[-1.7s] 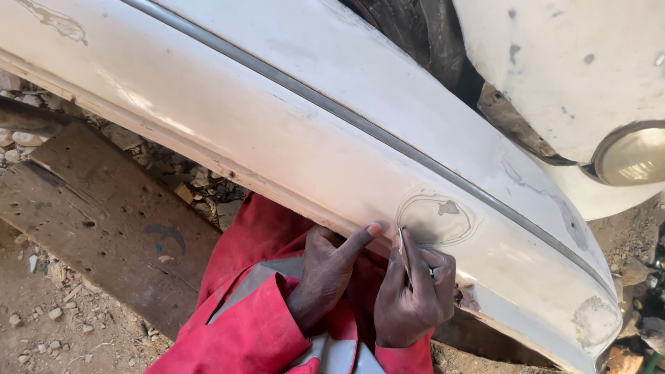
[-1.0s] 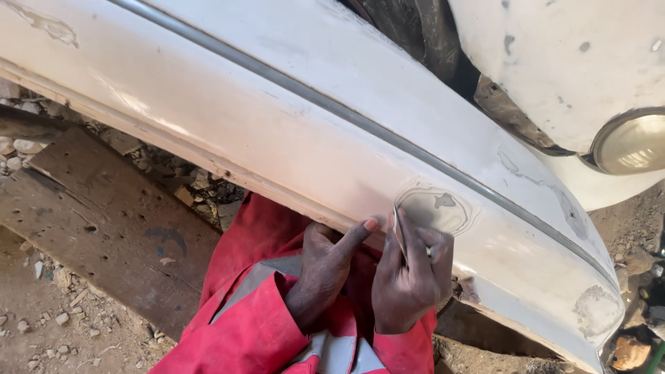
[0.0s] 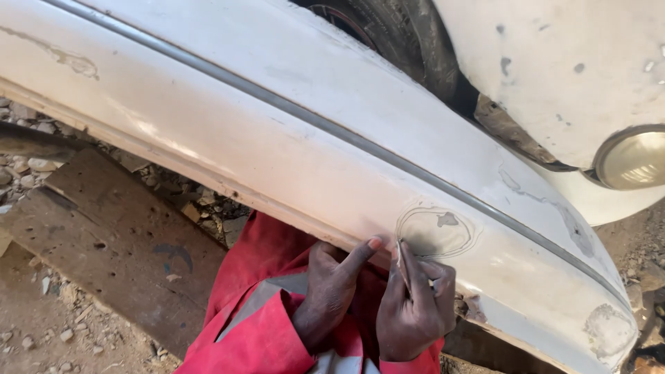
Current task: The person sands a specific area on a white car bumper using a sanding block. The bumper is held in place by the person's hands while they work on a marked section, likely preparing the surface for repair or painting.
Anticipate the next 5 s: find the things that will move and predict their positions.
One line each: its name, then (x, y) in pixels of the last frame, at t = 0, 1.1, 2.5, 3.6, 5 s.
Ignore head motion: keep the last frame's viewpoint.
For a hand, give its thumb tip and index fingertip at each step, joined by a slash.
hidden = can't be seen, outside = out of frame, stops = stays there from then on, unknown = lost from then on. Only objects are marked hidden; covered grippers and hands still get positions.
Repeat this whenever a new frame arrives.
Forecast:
folded piece of sandpaper: (403, 267) (405, 248) (405, 266) (405, 242) (407, 246)
right hand: (400, 248)/(408, 243) (402, 229)/(407, 225) (402, 246)/(409, 241) (404, 223)/(408, 217) (404, 231)/(412, 223)

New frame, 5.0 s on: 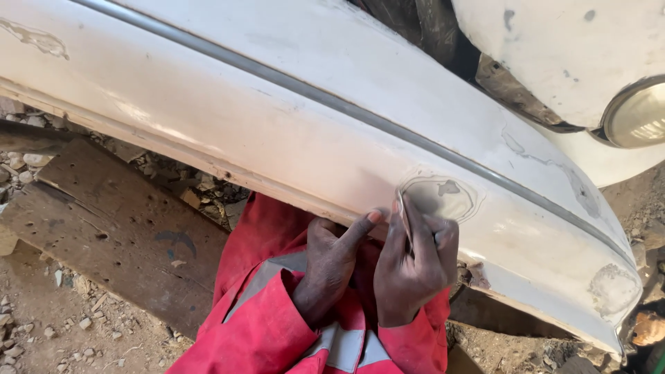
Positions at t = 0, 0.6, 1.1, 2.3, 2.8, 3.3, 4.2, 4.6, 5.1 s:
folded piece of sandpaper: (405, 219) (403, 238) (404, 229) (419, 243) (418, 244) (422, 247) (409, 240) stops
right hand: (402, 204)/(410, 195) (400, 220)/(408, 212) (401, 213)/(409, 206) (416, 228)/(418, 227) (414, 228)/(417, 225) (415, 227)/(418, 226) (407, 225)/(405, 221) stops

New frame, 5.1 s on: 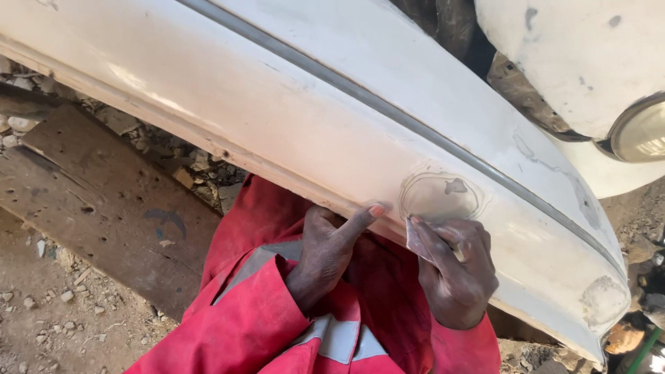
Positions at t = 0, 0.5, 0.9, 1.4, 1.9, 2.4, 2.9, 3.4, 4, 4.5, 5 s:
folded piece of sandpaper: (416, 239) (424, 246) (422, 244) (424, 247) (419, 240) (410, 234) (406, 226) (409, 225) (421, 241) (419, 239) (408, 230)
right hand: (419, 224)/(415, 220) (420, 230)/(423, 227) (422, 230)/(421, 225) (421, 229)/(423, 228) (413, 228)/(416, 226) (405, 215)/(411, 214) (403, 209)/(407, 205) (407, 208)/(412, 205) (414, 222)/(422, 221) (414, 219)/(423, 217) (404, 212)/(409, 210)

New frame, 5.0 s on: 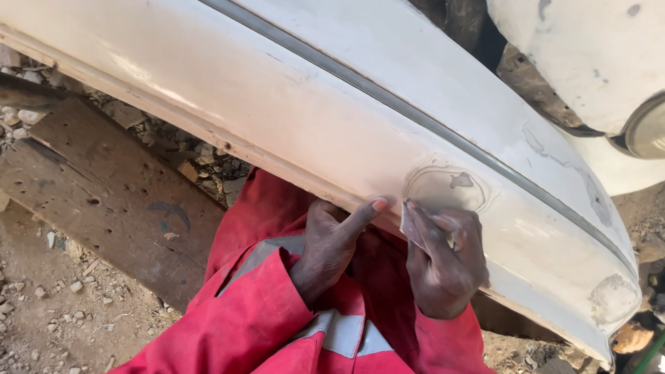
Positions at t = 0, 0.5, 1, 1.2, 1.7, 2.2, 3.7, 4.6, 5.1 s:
folded piece of sandpaper: (409, 224) (412, 228) (420, 234) (421, 237) (419, 236) (413, 235) (506, 265) (607, 279) (609, 283)
white car bumper: (365, 100) (363, 101) (363, 101) (364, 101) (363, 100) (363, 102) (351, 102) stops
left hand: (385, 201)/(386, 202) (383, 203)/(383, 202) (384, 202)/(383, 215) (384, 203)/(388, 200) (383, 201)/(386, 203) (384, 202)/(383, 206) (399, 258)/(390, 242) (457, 330)/(507, 276) (467, 289)/(500, 227)
right hand: (406, 206)/(411, 204) (409, 207)/(415, 204) (415, 218)/(422, 214) (419, 217)/(423, 217) (416, 217)/(418, 215) (411, 218)/(414, 213) (496, 244)/(500, 249) (606, 254)/(581, 272) (603, 259)/(577, 280)

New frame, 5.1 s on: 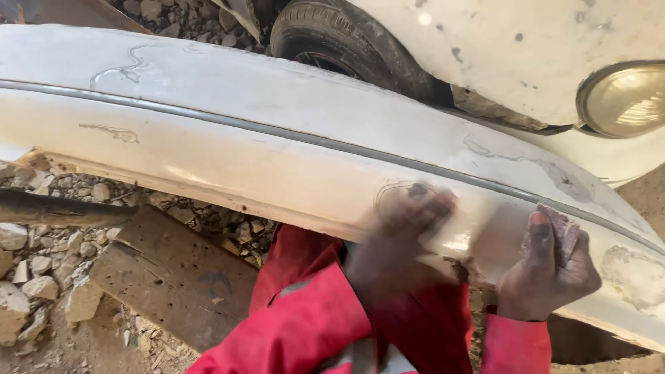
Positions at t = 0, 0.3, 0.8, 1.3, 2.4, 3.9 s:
folded piece of sandpaper: (557, 233) (557, 233) (559, 236) (536, 276) (389, 233) (407, 224)
white car bumper: (324, 151) (324, 151) (324, 151) (324, 151) (324, 151) (336, 159)
left hand: (448, 271)/(452, 209) (394, 230)/(342, 160) (322, 200)/(268, 157) (383, 252)/(400, 243) (394, 219)/(393, 228) (405, 220)/(413, 218)
right hand: (542, 214)/(534, 238) (540, 214)/(532, 237) (543, 217)/(537, 241) (534, 259)/(537, 259) (501, 294)/(505, 300) (500, 264)/(486, 260)

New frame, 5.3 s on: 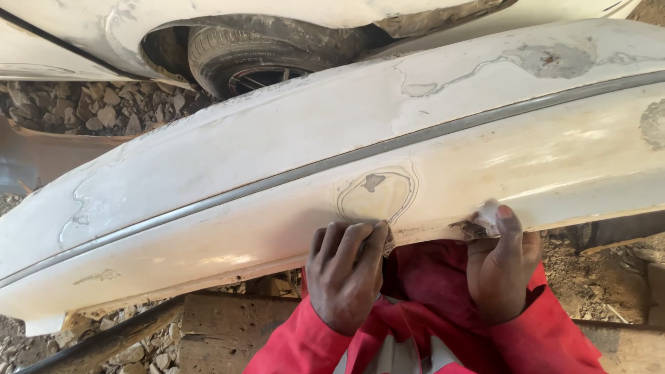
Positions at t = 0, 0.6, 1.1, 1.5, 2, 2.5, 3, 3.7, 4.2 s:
folded piece of sandpaper: (383, 237) (370, 245) (387, 235) (389, 235) (374, 247) (355, 243) (370, 244) (373, 240) (398, 240)
left hand: (382, 227)/(383, 226) (370, 236)/(374, 233) (379, 230)/(385, 228) (384, 227)/(386, 225) (365, 241)/(375, 234) (341, 229)/(354, 239) (364, 233)/(368, 237) (361, 233)/(373, 234) (395, 225)/(389, 233)

